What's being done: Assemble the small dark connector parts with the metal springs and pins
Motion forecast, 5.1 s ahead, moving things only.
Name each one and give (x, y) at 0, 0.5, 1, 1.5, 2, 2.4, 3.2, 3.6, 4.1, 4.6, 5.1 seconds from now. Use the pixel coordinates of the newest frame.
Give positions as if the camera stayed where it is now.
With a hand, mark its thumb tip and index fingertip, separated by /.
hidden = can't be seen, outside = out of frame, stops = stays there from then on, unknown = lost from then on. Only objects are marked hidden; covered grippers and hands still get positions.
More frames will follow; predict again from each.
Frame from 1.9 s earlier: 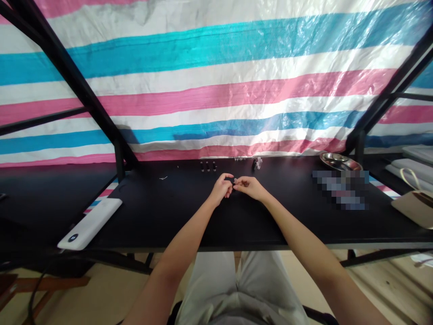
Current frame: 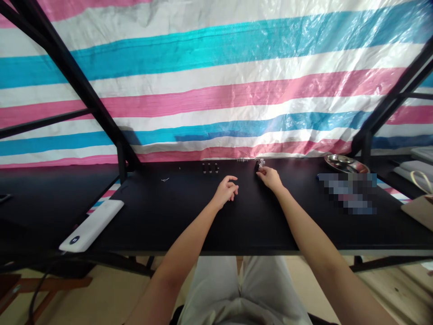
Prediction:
small dark connector sleeve: (217, 168) (217, 168) (217, 168) (217, 168) (217, 168) (217, 168) hidden hidden (226, 170) (237, 176) (239, 178)
silvery pin insert: hidden hidden hidden hidden hidden hidden hidden hidden (231, 170) (243, 176) (243, 178)
left hand: (238, 187)/(237, 181) (238, 187)/(237, 181) (237, 187)/(237, 181) (237, 187)/(237, 181) (237, 187)/(237, 181) (237, 186)/(237, 182) (219, 174)/(215, 161) (218, 169)/(217, 163) (225, 169)/(224, 169) (236, 177)/(235, 174) (239, 179)/(238, 176)
right hand: (258, 173)/(259, 173) (259, 174)/(260, 175) (260, 173)/(260, 173) (262, 171)/(263, 171) (263, 174)/(263, 173) (263, 175)/(264, 174) (253, 180)/(251, 179) (252, 182)/(250, 179) (249, 179)/(247, 178) (246, 177)/(244, 181) (246, 178)/(246, 184)

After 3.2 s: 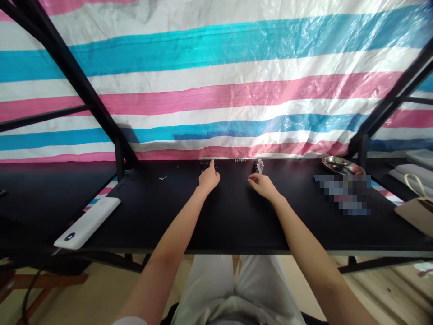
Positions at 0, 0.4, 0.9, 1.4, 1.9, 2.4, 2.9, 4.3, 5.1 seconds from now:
small dark connector sleeve: hidden hidden (223, 170) (235, 176) (236, 177) (234, 176) (236, 180) (235, 183) (255, 173)
silvery pin insert: hidden hidden (229, 170) (240, 176) (241, 178) (241, 176) (240, 174) (239, 182) (259, 172)
left hand: (217, 173)/(213, 160) (216, 169)/(215, 163) (222, 169)/(221, 169) (234, 177)/(232, 174) (236, 179)/(235, 176) (232, 176)/(231, 174) (236, 180)/(234, 179) (233, 180)/(234, 182) (235, 181)/(233, 182)
right hand: (250, 181)/(248, 179) (249, 182)/(247, 179) (247, 179)/(244, 178) (243, 177)/(242, 181) (243, 178)/(243, 184) (246, 177)/(246, 182) (248, 175)/(246, 179) (237, 186)/(233, 185) (253, 177)/(254, 179)

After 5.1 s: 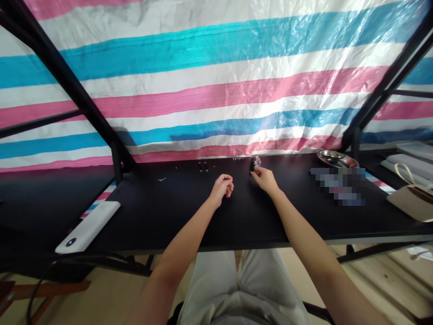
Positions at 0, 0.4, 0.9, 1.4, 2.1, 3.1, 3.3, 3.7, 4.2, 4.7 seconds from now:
small dark connector sleeve: (207, 166) (207, 166) (207, 166) (207, 166) (207, 166) (217, 167) (227, 172) (234, 174) (236, 178) (236, 178)
silvery pin insert: hidden hidden hidden hidden hidden (223, 167) (233, 171) (239, 173) (242, 177) (241, 177)
right hand: (251, 173)/(252, 176) (254, 172)/(255, 174) (255, 174)/(255, 175) (258, 173)/(259, 174) (261, 175)/(261, 173) (268, 168)/(266, 166) (263, 168)/(260, 165) (244, 177)/(243, 179) stops

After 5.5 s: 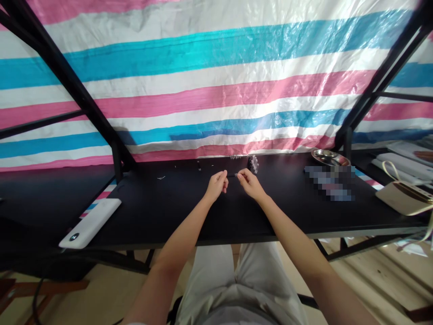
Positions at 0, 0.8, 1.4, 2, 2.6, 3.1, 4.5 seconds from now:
small dark connector sleeve: (230, 175) (233, 175) (231, 179) (234, 182) (234, 182) (251, 173) (251, 172)
silvery pin insert: (236, 175) (235, 169) (231, 173) (237, 178) (237, 179) (255, 171) (256, 172)
left hand: (226, 171)/(227, 184) (233, 176)/(230, 176) (232, 176)/(229, 175) (234, 179)/(233, 181) (234, 179)/(232, 182) stops
right hand: (239, 176)/(239, 179) (244, 173)/(243, 173) (235, 182)/(235, 180) (234, 187)/(235, 189) (235, 186)/(238, 188) (250, 175)/(252, 178) (255, 176)/(257, 177)

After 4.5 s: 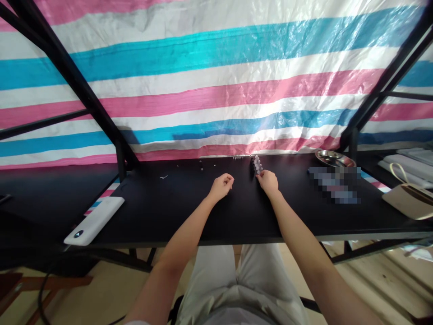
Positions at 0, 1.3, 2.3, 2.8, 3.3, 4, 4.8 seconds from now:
small dark connector sleeve: (202, 165) hidden (231, 178) (230, 177) (231, 179) (229, 178) (233, 182)
left hand: (233, 180)/(233, 182) (205, 166)/(200, 163) (233, 180)/(232, 177) (232, 179)/(231, 176) (232, 180)/(231, 178) (230, 179)/(229, 177) (232, 177)/(233, 180)
right hand: (257, 176)/(260, 177) (261, 174)/(265, 168) (239, 178)/(238, 182) (240, 179)/(240, 181) (240, 182)/(237, 180) (242, 181)/(240, 178) (237, 181)/(236, 182)

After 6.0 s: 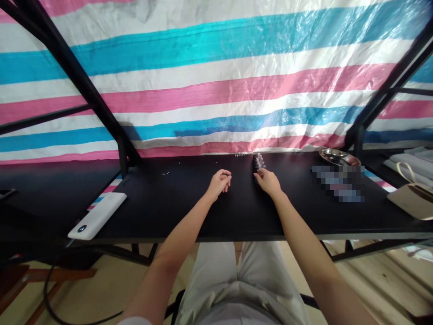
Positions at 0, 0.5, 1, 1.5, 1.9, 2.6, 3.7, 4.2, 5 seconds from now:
small dark connector sleeve: (256, 173) (256, 175) (256, 175) (256, 175) (256, 175) hidden (252, 173) (249, 170) (248, 168)
left hand: (232, 176)/(231, 175) (232, 177)/(231, 176) (231, 176)/(230, 175) (227, 180)/(229, 178) (239, 185)/(241, 175) (251, 174)/(259, 166) (251, 177)/(252, 176) (247, 172)/(247, 171) (243, 168)/(241, 168)
right hand: (256, 174)/(257, 175) (261, 177)/(259, 176) (263, 180)/(266, 178) (265, 182)/(268, 179) (265, 181)/(268, 178) (264, 182)/(267, 178) (261, 179)/(264, 179) (258, 176)/(260, 178) (254, 177)/(253, 179)

